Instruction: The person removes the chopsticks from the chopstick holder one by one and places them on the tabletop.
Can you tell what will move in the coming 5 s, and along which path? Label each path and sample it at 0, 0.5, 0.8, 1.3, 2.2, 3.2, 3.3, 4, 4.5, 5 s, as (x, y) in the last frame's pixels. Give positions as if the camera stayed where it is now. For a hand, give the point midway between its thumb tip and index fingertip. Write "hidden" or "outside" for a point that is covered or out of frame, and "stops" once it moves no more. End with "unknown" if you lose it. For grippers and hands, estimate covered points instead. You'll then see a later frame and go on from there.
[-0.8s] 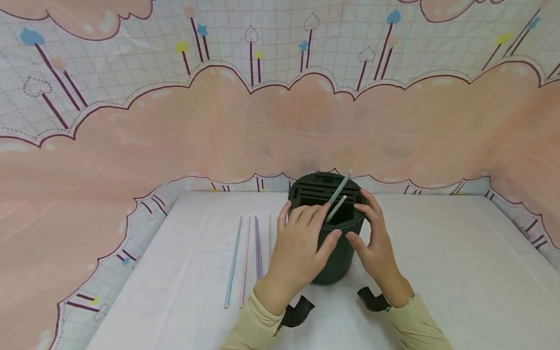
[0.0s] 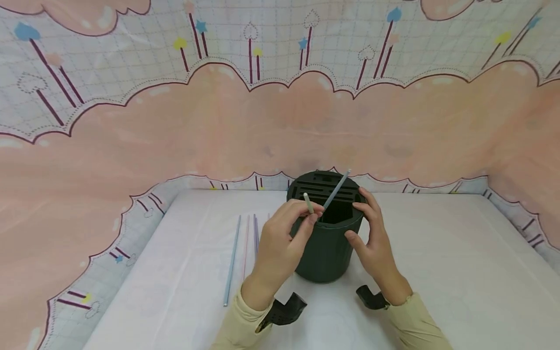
light green chopstick: (311, 207) (276, 209) (217, 203) (264, 221) (276, 253) (272, 261) stops
light blue chopstick: (333, 195) (333, 195) (333, 195) (333, 195) (333, 195) (333, 195) (333, 195) (333, 195) (333, 195) (337, 212)
left hand: (314, 215) (280, 206) (226, 195) (261, 198) (274, 224) (273, 231) (272, 228) (285, 201) (321, 215) (328, 223)

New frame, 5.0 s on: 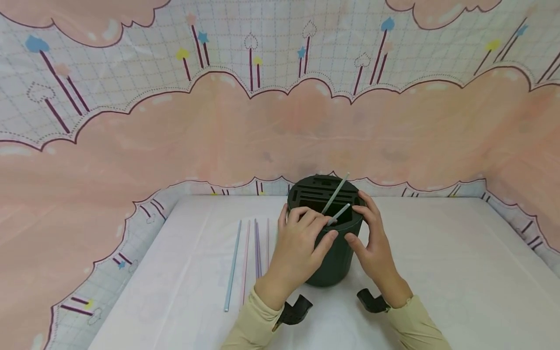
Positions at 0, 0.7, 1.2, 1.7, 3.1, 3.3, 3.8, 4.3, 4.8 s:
light blue chopstick: (338, 215) (320, 206) (274, 209) (224, 201) (231, 240) (236, 246) (236, 252) (234, 257) (230, 263)
left hand: (329, 226) (315, 217) (277, 210) (225, 196) (225, 234) (228, 240) (234, 238) (258, 213) (300, 203)

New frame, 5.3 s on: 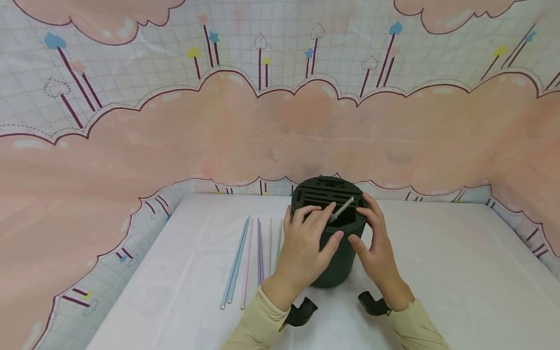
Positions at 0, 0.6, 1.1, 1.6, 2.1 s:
light green chopstick: (340, 210) (315, 211) (259, 202) (241, 202) (223, 217)
left hand: (333, 219) (315, 219) (257, 198) (236, 189) (221, 204)

